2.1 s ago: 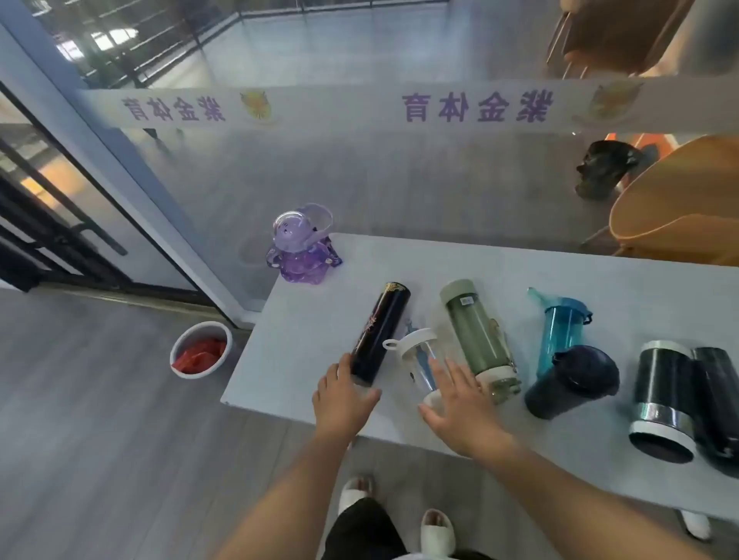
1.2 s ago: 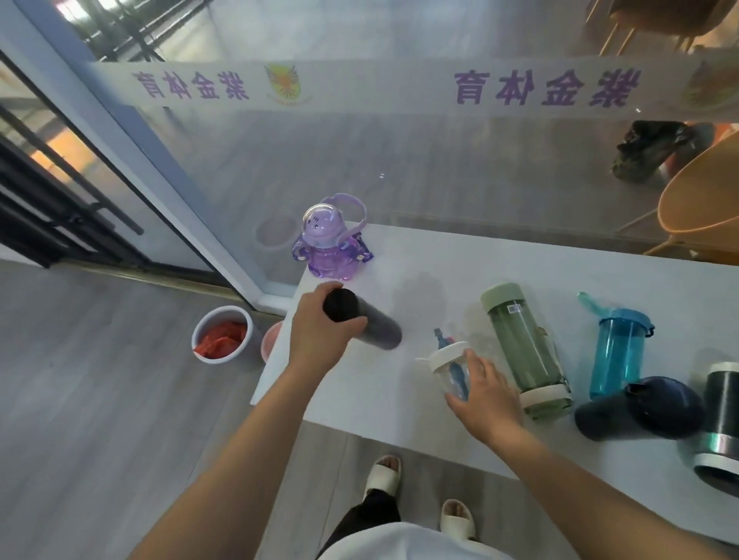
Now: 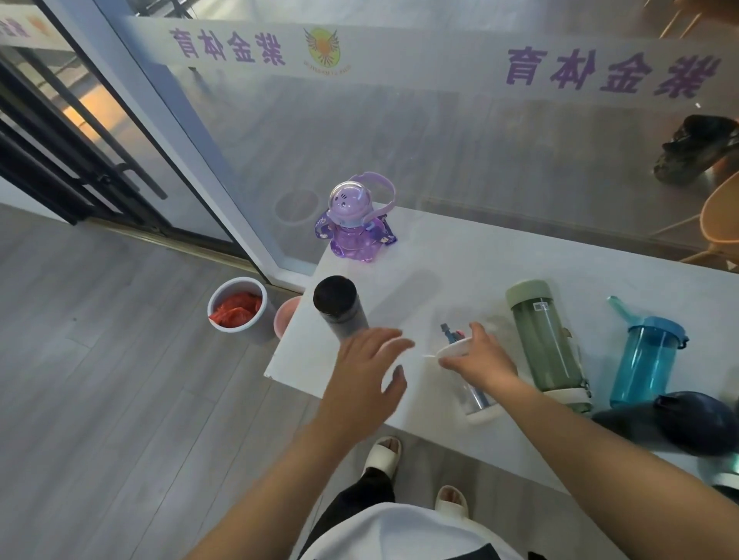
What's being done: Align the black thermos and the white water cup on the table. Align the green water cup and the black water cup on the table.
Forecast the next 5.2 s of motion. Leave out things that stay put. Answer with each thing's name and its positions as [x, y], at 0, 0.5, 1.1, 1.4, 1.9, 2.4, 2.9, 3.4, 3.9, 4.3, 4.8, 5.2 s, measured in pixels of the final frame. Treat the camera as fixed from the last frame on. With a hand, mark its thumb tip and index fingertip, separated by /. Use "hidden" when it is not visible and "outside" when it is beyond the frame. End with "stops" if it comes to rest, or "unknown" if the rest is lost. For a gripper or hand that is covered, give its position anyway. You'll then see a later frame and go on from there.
clear straw cup with white lid: [469, 379] [444, 369] [426, 332] [428, 337] [440, 345] stops
green water bottle: [548, 344] [548, 344] [548, 344] [548, 344] [548, 344] [548, 344] [541, 342] [536, 304] [530, 323] [532, 325] [526, 318] [526, 318]
dark tumbler with black lid: [670, 424] [670, 424] [670, 424] [670, 424] [670, 424] [670, 424] [670, 424] [670, 424] [670, 424] [670, 424] [680, 424] [656, 404]
left hand: [401, 366]/[411, 343] [388, 413]/[378, 371] [385, 416]/[379, 372] [385, 422]/[381, 374] [438, 443]/[442, 396] [550, 416]/[603, 386] [532, 411]/[590, 395] [576, 318]/[552, 269] [575, 331]/[552, 276] [576, 335]/[549, 257] [720, 492]/[712, 395] [698, 443]/[698, 376]
right hand: [441, 360]/[466, 330] [429, 366]/[443, 331] [412, 347]/[442, 303] [411, 357]/[441, 314] [485, 420]/[520, 378] [617, 514]/[643, 473] [619, 520]/[640, 476] [584, 494]/[598, 455] [579, 501]/[594, 461] [586, 506]/[598, 464] [630, 540]/[646, 501] [640, 538]/[652, 500]

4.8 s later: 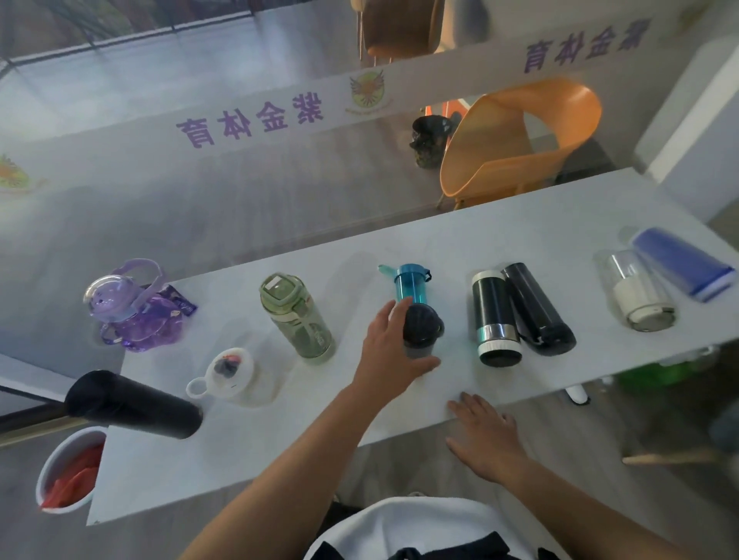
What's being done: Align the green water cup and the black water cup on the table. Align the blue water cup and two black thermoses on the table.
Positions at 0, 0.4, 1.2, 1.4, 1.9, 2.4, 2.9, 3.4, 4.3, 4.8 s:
dark tumbler with black lid: [421, 330] [397, 326] [340, 355] stops
teal blue water bottle: [411, 285] [411, 285] [411, 303] [410, 304] [404, 322] [400, 327] stops
dark thermos with silver and white bands: [495, 318] [495, 318] [495, 318] [495, 318] [495, 318] [495, 318] [495, 318] [493, 316] [453, 267] [456, 265]
left hand: [438, 361]/[409, 300] [411, 337]/[390, 293] [359, 370]/[316, 322] [344, 401]/[298, 359] [349, 452]/[328, 404] [385, 447]/[377, 404] [500, 387]/[470, 347] [528, 352]/[493, 337] [474, 254]/[447, 231] [477, 251]/[452, 219]
right hand: [446, 434]/[449, 398] [449, 428]/[452, 394] [395, 301]/[421, 290] [393, 301]/[415, 295] [389, 347]/[410, 302] [421, 381]/[435, 349] [541, 389]/[561, 355] [545, 344]/[542, 306] [556, 336]/[546, 305] [558, 338]/[567, 295]

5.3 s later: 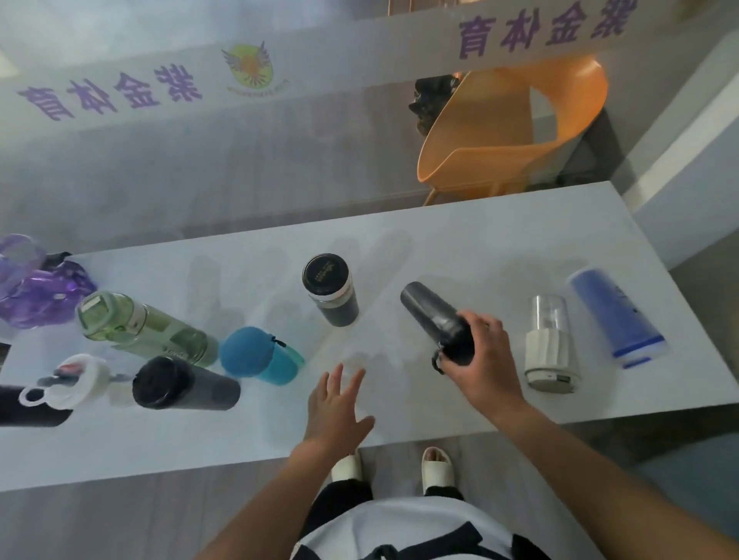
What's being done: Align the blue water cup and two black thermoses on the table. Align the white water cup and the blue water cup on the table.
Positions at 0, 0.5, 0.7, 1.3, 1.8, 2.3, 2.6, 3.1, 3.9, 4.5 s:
black thermos with strap: [439, 322] [392, 329] [387, 335] [401, 334] stops
cream and clear bottle: [550, 343] [550, 343] [550, 343] [550, 343] [550, 343] [541, 341] [515, 327] [486, 284] [481, 288] [481, 288]
periwinkle blue bottle with white lid: [615, 316] [615, 316] [615, 316] [615, 316] [615, 316] [615, 314] [614, 318] [610, 320] [626, 277] [609, 270]
left hand: [373, 411]/[361, 365] [354, 425]/[357, 377] [353, 426]/[359, 378] [416, 434]/[419, 392] [560, 401]/[505, 355] [591, 384]/[549, 359] [561, 354]/[522, 316] [529, 297]/[506, 253] [596, 357]/[572, 304] [514, 405]/[478, 364]
right hand: [439, 358]/[457, 317] [386, 343]/[384, 298] [377, 342]/[377, 298] [435, 334]/[466, 292] [628, 389]/[648, 353] [623, 358]/[652, 323] [622, 359]/[649, 323] [617, 371]/[640, 326] [635, 301]/[639, 257] [591, 271]/[584, 227]

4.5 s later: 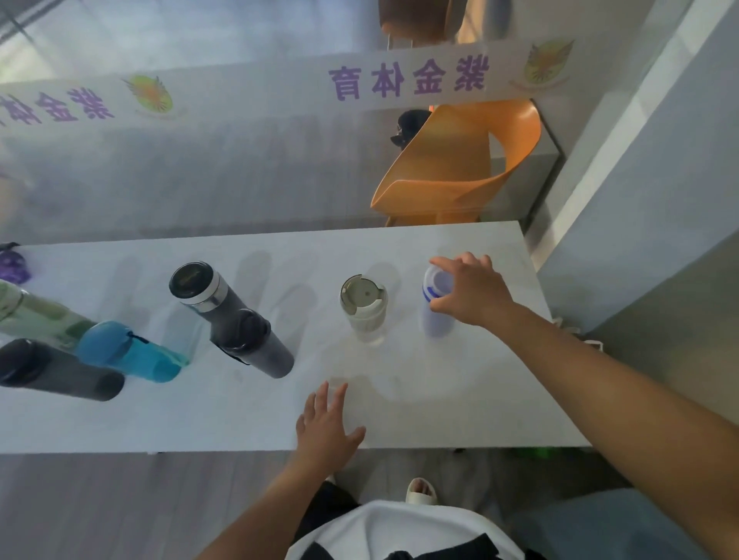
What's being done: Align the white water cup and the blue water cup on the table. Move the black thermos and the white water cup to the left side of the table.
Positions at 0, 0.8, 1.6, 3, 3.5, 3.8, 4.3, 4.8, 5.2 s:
left hand: [362, 424]/[341, 381] [299, 425]/[270, 388] outside outside outside outside outside outside outside
right hand: [428, 299]/[433, 258] [348, 321]/[349, 274] outside outside outside outside outside outside outside

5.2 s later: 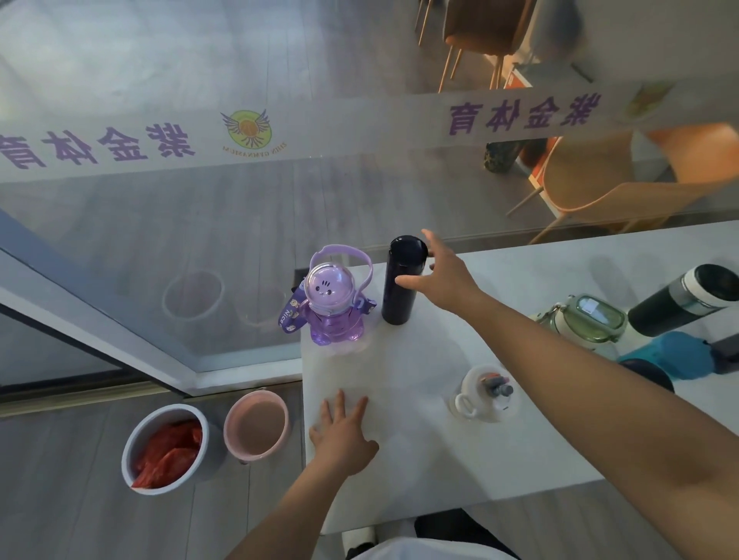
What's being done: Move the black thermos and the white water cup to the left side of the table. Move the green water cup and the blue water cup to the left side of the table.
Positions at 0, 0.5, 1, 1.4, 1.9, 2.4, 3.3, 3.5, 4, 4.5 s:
clear straw cup with white lid: [484, 394] [483, 396] [470, 366] [452, 287] stops
green water bottle: [581, 323] [581, 323] [581, 323] [581, 323] [581, 323] [581, 323] [561, 336] [564, 325] [530, 264] [527, 264]
left hand: [372, 441]/[363, 393] [391, 433]/[382, 385] [385, 420]/[377, 373] [385, 419]/[378, 372] [385, 417]/[378, 372] [382, 418]/[376, 373] [485, 422]/[470, 377] [495, 428]/[471, 384] [498, 446]/[477, 395] [497, 444]/[478, 395]
right hand: [399, 278]/[425, 233] [482, 429]/[476, 369] [474, 386]/[468, 338] [446, 292]/[463, 249] [442, 290]/[459, 245] [454, 278]/[482, 242] [572, 343]/[572, 288] [581, 323]/[574, 270] [546, 262]/[539, 218] [543, 260]/[533, 218]

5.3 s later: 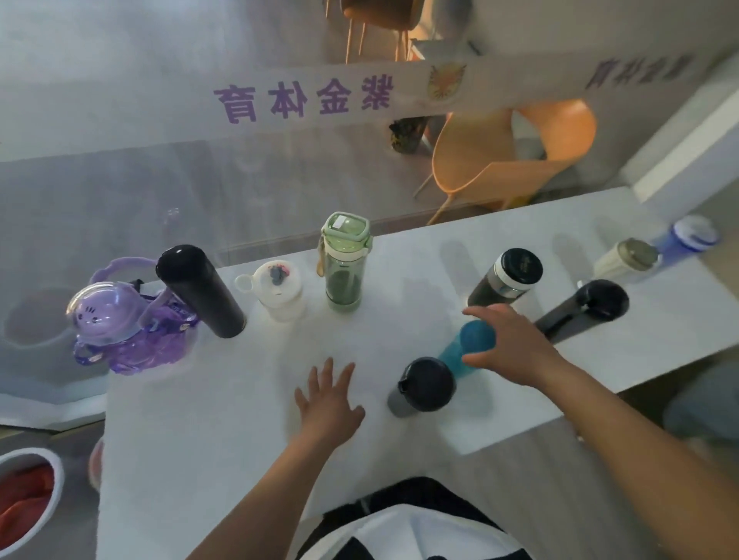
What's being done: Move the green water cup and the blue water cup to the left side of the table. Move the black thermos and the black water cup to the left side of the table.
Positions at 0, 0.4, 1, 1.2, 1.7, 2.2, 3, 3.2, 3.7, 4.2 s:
teal blue water bottle: [468, 346] [455, 328] [395, 267] [394, 265] [399, 264] stops
dark thermos with silver and white bands: [506, 281] [506, 281] [506, 281] [506, 281] [506, 281] [496, 286] [464, 249] [456, 251] stops
left hand: [361, 403]/[349, 360] [361, 420]/[355, 374] [363, 417]/[357, 373] [363, 417]/[357, 373] [363, 416]/[357, 373] [376, 373]/[367, 341] [383, 396]/[355, 357] [378, 404]/[355, 367] [372, 409]/[355, 370] [378, 405]/[353, 375]
right hand: [465, 359]/[464, 312] [459, 338]/[455, 294] [398, 274]/[390, 234] [397, 271]/[389, 231] [406, 273]/[395, 225] [497, 283]/[502, 247] [481, 248]/[467, 214] [467, 249]/[452, 216] [461, 254]/[454, 212] [436, 412]/[407, 367]

